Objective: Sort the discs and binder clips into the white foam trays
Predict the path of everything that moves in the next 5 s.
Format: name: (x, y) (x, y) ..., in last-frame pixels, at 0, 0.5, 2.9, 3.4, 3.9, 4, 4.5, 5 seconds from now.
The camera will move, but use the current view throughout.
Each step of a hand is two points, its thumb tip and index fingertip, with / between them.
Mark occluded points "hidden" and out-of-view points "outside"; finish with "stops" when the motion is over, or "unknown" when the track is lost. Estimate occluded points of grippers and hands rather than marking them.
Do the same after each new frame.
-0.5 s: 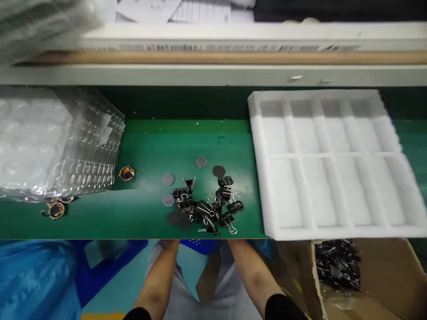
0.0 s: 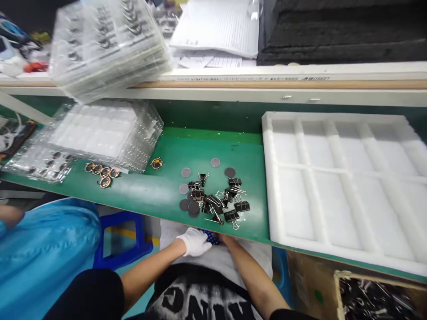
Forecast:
left hand: (211, 247)/(204, 245) (252, 254)/(242, 248) unknown

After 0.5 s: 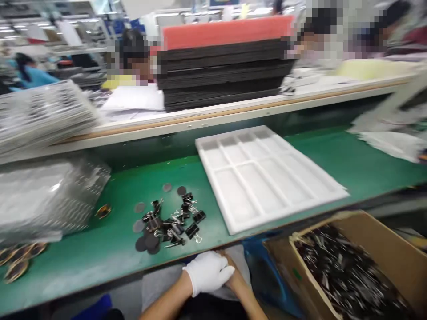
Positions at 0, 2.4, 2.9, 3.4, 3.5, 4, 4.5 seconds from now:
handful of black binder clips: hidden hidden (354, 295) (408, 303) (412, 302) outside (346, 172)

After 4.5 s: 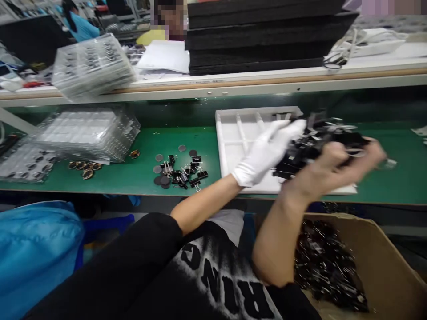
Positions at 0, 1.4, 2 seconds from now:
handful of black binder clips: (320, 149) (196, 153) (193, 155)
left hand: (267, 121)/(280, 120) (186, 149)/(191, 137) (168, 151)/(172, 138)
right hand: (312, 143)/(323, 132) (197, 160)/(196, 144) (187, 181)/(194, 160)

